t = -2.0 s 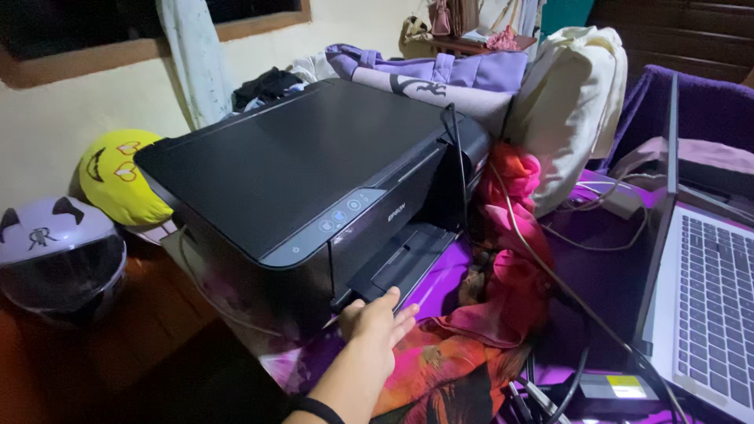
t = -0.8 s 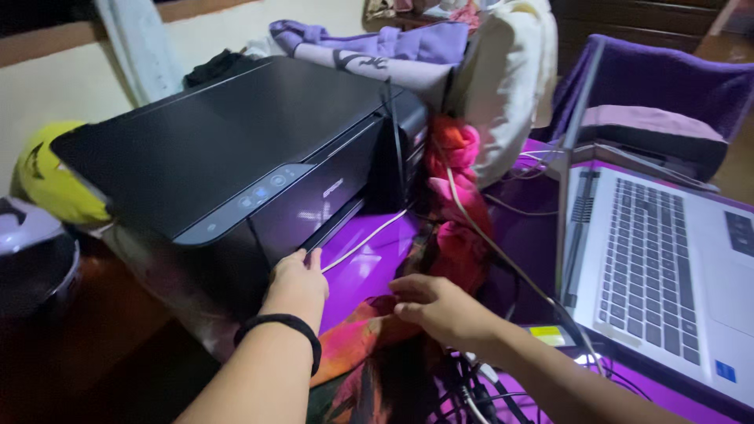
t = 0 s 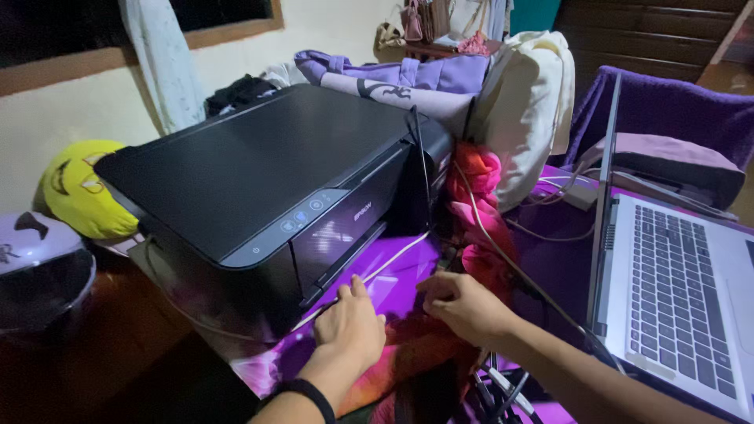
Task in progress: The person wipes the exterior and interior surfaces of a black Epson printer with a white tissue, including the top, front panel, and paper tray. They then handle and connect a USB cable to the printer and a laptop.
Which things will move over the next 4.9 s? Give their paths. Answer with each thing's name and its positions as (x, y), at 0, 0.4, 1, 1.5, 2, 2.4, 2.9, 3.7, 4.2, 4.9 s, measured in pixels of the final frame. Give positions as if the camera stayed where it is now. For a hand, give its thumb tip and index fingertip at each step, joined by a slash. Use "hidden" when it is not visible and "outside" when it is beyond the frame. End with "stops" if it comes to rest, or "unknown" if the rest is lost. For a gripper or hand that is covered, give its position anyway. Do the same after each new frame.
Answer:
beige USB cable: (481, 224) (404, 258) (479, 193) (553, 158) (496, 211) (482, 222) (483, 233) (499, 212) (490, 204) (480, 236)
left hand: (378, 321)/(349, 285) (378, 317)/(374, 319) (395, 277)/(391, 281) (425, 287)/(403, 265) (388, 284)/(381, 279) (414, 290)/(402, 260) (416, 267)/(408, 268) (426, 247)/(420, 243) (442, 245)/(431, 251) (432, 251)/(439, 255)
right hand: (427, 307)/(417, 290) (432, 287)/(428, 265) (496, 226)/(496, 228) (600, 154)/(565, 163) (529, 265)/(514, 266) (444, 270)/(448, 273) (501, 376)/(504, 364) (492, 254)/(487, 225) (512, 217)/(501, 224) (575, 343)/(562, 330)

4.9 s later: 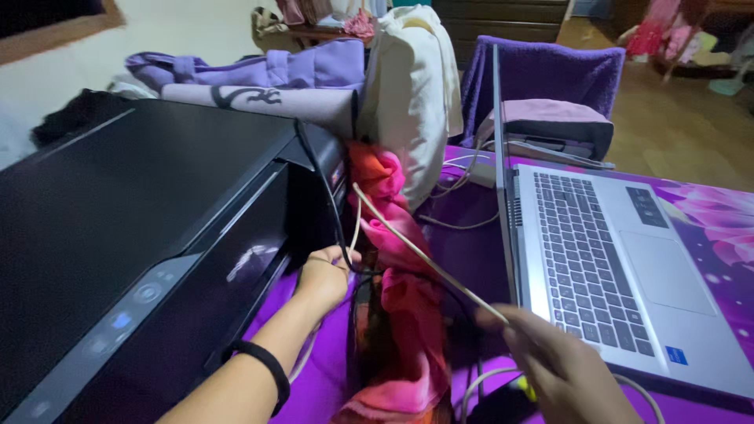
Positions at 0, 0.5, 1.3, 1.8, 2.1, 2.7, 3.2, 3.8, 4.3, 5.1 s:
beige USB cable: (395, 233) (338, 196) (312, 273) (371, 228) (357, 238) (374, 280) (346, 302) (347, 409) (435, 330) (488, 311)
black power cord: (351, 261) (351, 261) (349, 236) (508, 372) (446, 195) (410, 259) (518, 186) (497, 297) outside outside
left hand: (349, 258)/(358, 261) (313, 329)/(331, 341) (333, 319)/(353, 402) (436, 363)/(388, 308) (453, 335)/(453, 326) (225, 53)/(312, 95) (437, 241)/(455, 240) (434, 197)/(459, 206) outside (442, 355)/(420, 301)
right hand: (505, 336)/(491, 324) (386, 240)/(392, 158) (357, 263)/(348, 285) (583, 118)/(535, 127) (454, 230)/(400, 204) (410, 365)/(407, 372) (537, 84)/(488, 108) (542, 378)/(519, 395) outside (650, 406)/(615, 328)

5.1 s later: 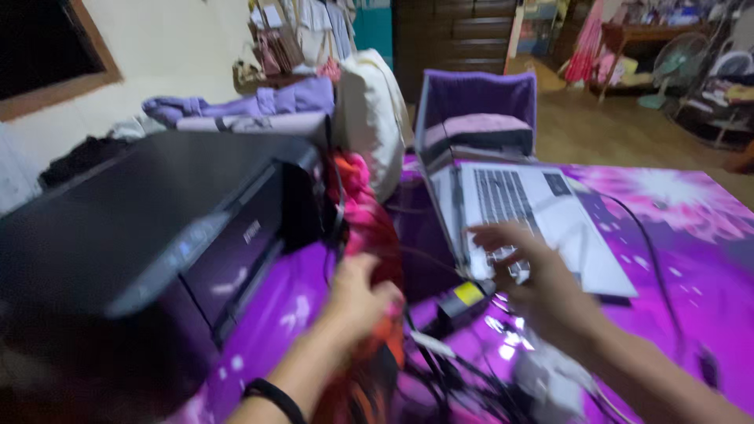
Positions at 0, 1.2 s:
black power cord: (642, 236) (282, 250)
left hand: (390, 287)/(374, 257) (325, 320)/(348, 303)
right hand: (500, 275)/(473, 232) (350, 311)/(348, 296)

